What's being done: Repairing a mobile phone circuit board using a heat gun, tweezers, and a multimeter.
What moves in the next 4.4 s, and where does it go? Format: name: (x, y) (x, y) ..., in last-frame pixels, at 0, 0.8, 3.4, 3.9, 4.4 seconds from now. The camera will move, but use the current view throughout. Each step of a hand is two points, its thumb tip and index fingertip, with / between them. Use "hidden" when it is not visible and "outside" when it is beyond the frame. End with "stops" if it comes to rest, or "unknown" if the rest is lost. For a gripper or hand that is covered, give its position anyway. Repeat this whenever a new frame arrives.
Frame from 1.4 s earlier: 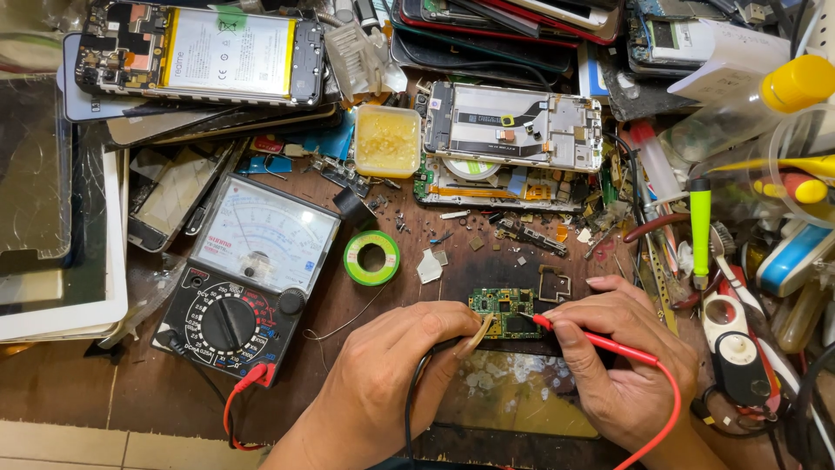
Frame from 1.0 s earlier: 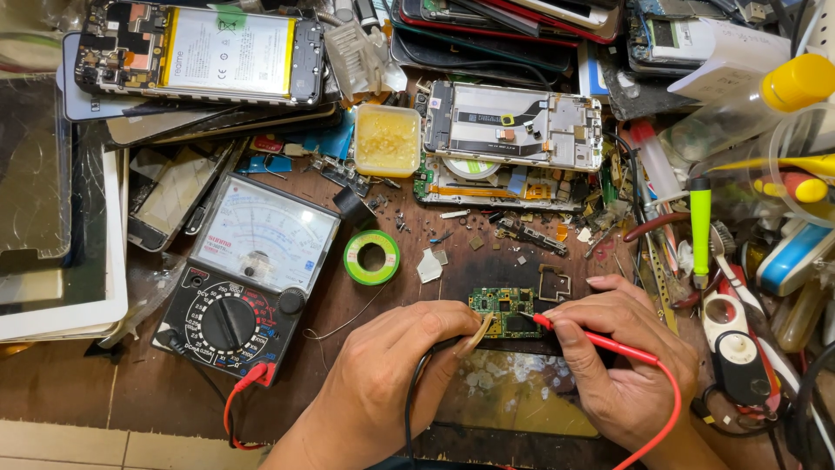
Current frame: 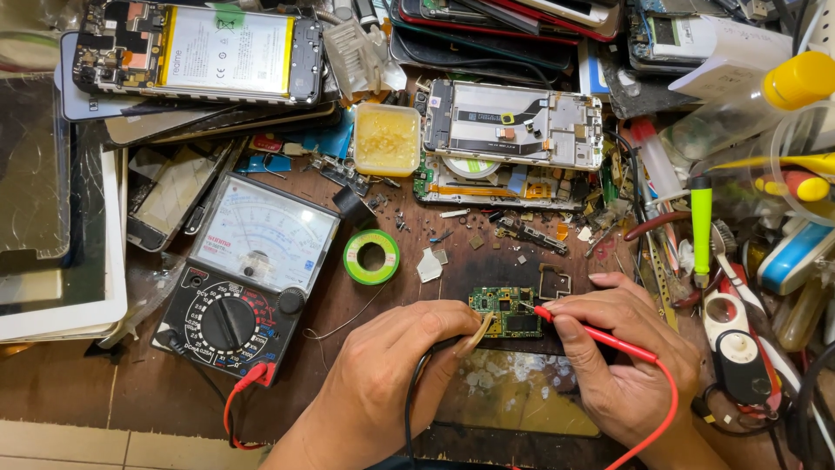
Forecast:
black multimeter probe with tan tip: (465, 342) (464, 341) outside (579, 460) outside
left hand: (466, 339)/(475, 326) (466, 341)/(474, 327) (494, 400)/(461, 366) (487, 388)/(446, 353) (519, 427)/(509, 380)

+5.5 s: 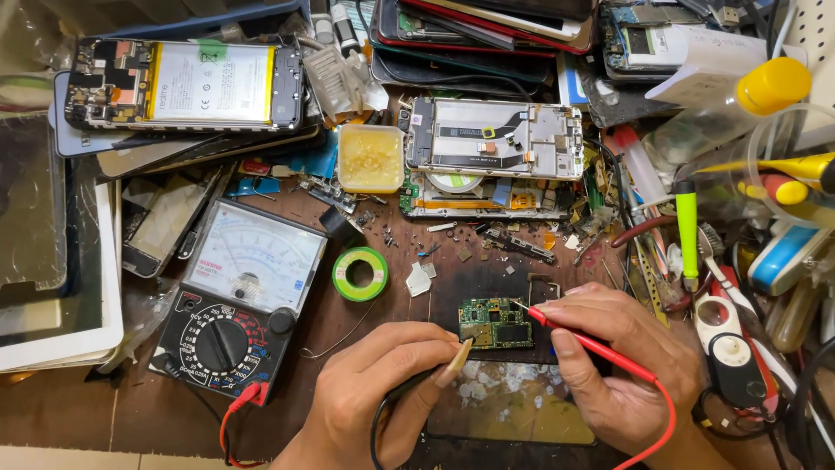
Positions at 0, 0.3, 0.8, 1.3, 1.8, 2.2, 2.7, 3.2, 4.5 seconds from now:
red multimeter probe: (592, 345) (575, 347) (584, 347) (586, 346) (583, 346) stops
right hand: (558, 326)/(549, 314) (544, 331)/(532, 320) (553, 328)/(536, 328) (556, 325)/(539, 326) (554, 327)/(537, 327) stops

